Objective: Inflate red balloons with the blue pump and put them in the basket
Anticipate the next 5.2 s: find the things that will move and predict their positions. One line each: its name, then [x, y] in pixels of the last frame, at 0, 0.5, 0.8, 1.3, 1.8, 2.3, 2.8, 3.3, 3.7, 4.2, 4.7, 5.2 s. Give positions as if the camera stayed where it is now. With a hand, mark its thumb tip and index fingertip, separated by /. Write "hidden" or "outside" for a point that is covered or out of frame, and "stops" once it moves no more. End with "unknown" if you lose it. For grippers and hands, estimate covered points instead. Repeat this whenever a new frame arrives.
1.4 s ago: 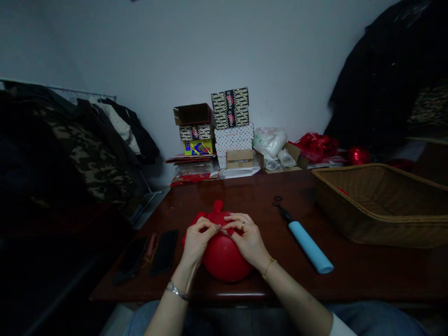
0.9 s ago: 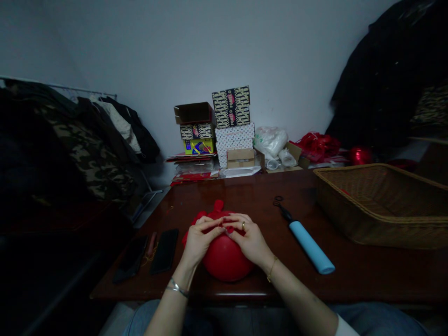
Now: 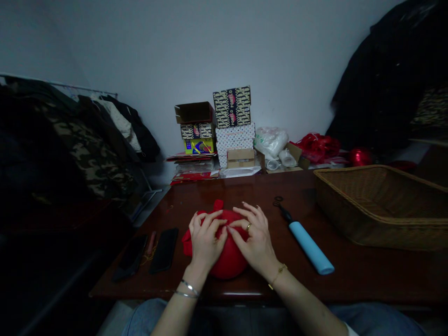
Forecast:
large red balloon: [227, 248] [228, 248] [228, 249] [228, 249] [229, 249] [228, 244] [229, 246] [229, 246] [230, 245] [227, 243] [226, 243] [227, 231]
left hand: [224, 228]/[227, 224] [224, 228]/[229, 222] [225, 230]/[229, 226] [224, 229]/[229, 222] [224, 231]/[232, 222] [219, 227]/[222, 224] [223, 231]/[228, 224] [225, 232]/[230, 224] [222, 228]/[225, 225] [221, 232]/[221, 217] [227, 258]/[216, 217] [230, 251]/[220, 213]
right hand: [234, 228]/[231, 227] [234, 228]/[229, 228] [234, 227]/[231, 229] [233, 228]/[229, 223] [234, 224]/[230, 229] [238, 225]/[235, 224] [233, 226]/[231, 225] [232, 225]/[229, 228] [238, 224]/[235, 226] [230, 242]/[231, 213] [233, 275]/[232, 215] [236, 257]/[235, 213]

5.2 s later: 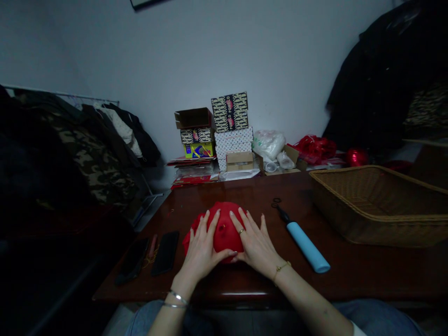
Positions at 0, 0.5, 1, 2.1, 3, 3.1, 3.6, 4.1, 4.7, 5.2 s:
large red balloon: [225, 231] [240, 217] [267, 201] [322, 175] [363, 172] [365, 172] [365, 177] [364, 184] [370, 189] [386, 199]
left hand: [229, 250]/[218, 214] [247, 240]/[238, 204] [279, 224]/[270, 188] [342, 199]/[337, 158] [385, 192]/[385, 150] [386, 191]/[384, 150] [395, 191]/[385, 156] [398, 193]/[381, 167] [375, 195]/[358, 172] unknown
right hand: [235, 256]/[233, 214] [254, 239]/[251, 206] [286, 223]/[287, 192] [344, 198]/[368, 167] [385, 194]/[419, 161] [384, 194]/[417, 161] [387, 195]/[423, 163] [386, 199]/[417, 168] [380, 198]/[412, 171] [345, 197]/[369, 171]

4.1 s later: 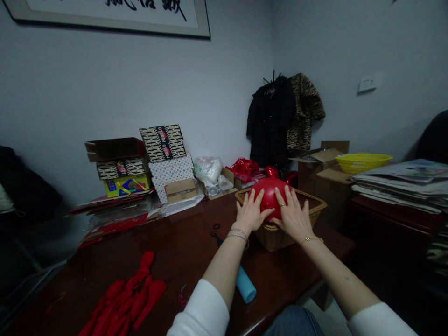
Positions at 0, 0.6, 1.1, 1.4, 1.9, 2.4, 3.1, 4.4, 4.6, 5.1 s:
large red balloon: [270, 200] [273, 203] [282, 209] stops
left hand: [273, 210]/[263, 190] [263, 215]/[253, 196] unknown
right hand: [272, 215]/[278, 190] [268, 215]/[276, 192] [246, 222]/[254, 197] [225, 239]/[230, 213] [191, 277]/[194, 248] [168, 302]/[168, 273] [160, 305]/[159, 279] [153, 303]/[153, 306] [141, 317]/[142, 310] [213, 272]/[214, 253]

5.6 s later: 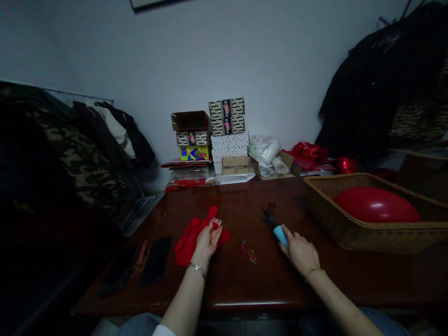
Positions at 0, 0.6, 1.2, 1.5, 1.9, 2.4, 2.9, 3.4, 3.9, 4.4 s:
small red balloon: [215, 226] [213, 219] [211, 219] [210, 219] [209, 219] [198, 220] [193, 209] [198, 209] [186, 211] [189, 212]
blue hand pump: [288, 243] [251, 249] [243, 246] [239, 247] [236, 248] [232, 250] [244, 256] [232, 244] [247, 260] [237, 249]
left hand: [214, 223]/[214, 220] [212, 216]/[213, 214] [216, 216]/[217, 214] [215, 216]/[219, 213] [209, 216]/[216, 218] [201, 213]/[206, 220] [200, 209]/[204, 214] [207, 211]/[209, 217] [197, 210]/[199, 214] [201, 213]/[205, 217]
right hand: [282, 242]/[283, 226] [253, 255]/[245, 233] [244, 253]/[239, 231] [240, 253]/[236, 230] [237, 255]/[234, 232] [241, 264]/[234, 238] [253, 269]/[247, 245] [239, 257]/[235, 234] [258, 275]/[249, 248] [246, 262]/[240, 239]

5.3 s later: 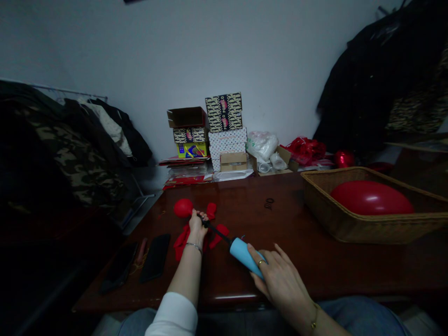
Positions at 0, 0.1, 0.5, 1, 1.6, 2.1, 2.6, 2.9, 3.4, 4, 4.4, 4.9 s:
small red balloon: [183, 208] [183, 209] [192, 212] [181, 210] [188, 212] [187, 211] [187, 209] [193, 209] [191, 207] [194, 202] [198, 206] [185, 209]
blue hand pump: [246, 257] [246, 254] [231, 239] [239, 250] [235, 245] [234, 247] [243, 252] [231, 242] [227, 241] [242, 248] [229, 237] [248, 258]
left hand: [195, 209]/[197, 213] [196, 210]/[198, 213] [205, 213]/[207, 217] [194, 211]/[197, 214] [203, 214]/[205, 217] [201, 214]/[203, 217] [195, 211]/[200, 214] [202, 211]/[205, 213] [206, 210]/[205, 213] [203, 205]/[206, 209] [209, 208]/[212, 213] [196, 210]/[198, 213]
right hand: [257, 270]/[248, 245] [257, 268]/[248, 244] [240, 249]/[233, 232] [249, 261]/[244, 241] [245, 253]/[238, 234] [240, 259]/[238, 236] [250, 263]/[249, 241] [236, 252]/[237, 233] [232, 252]/[235, 231] [248, 259]/[248, 237] [236, 247]/[237, 227] [257, 271]/[252, 246]

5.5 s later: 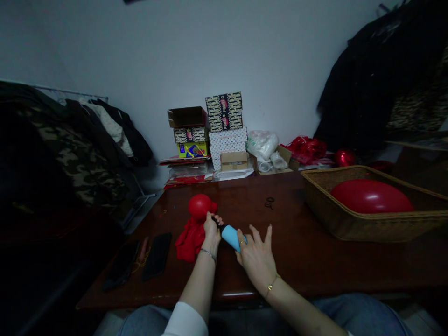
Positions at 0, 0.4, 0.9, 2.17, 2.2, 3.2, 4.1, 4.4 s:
blue hand pump: [233, 239] [241, 248] [243, 247] [239, 240] [238, 239] [245, 246] [257, 262] [244, 245]
right hand: [239, 250]/[239, 230] [248, 260]/[247, 238] [250, 259]/[249, 237] [245, 251]/[247, 232] [244, 249]/[245, 230] [252, 258]/[253, 238] [264, 276]/[262, 251] [250, 256]/[251, 237]

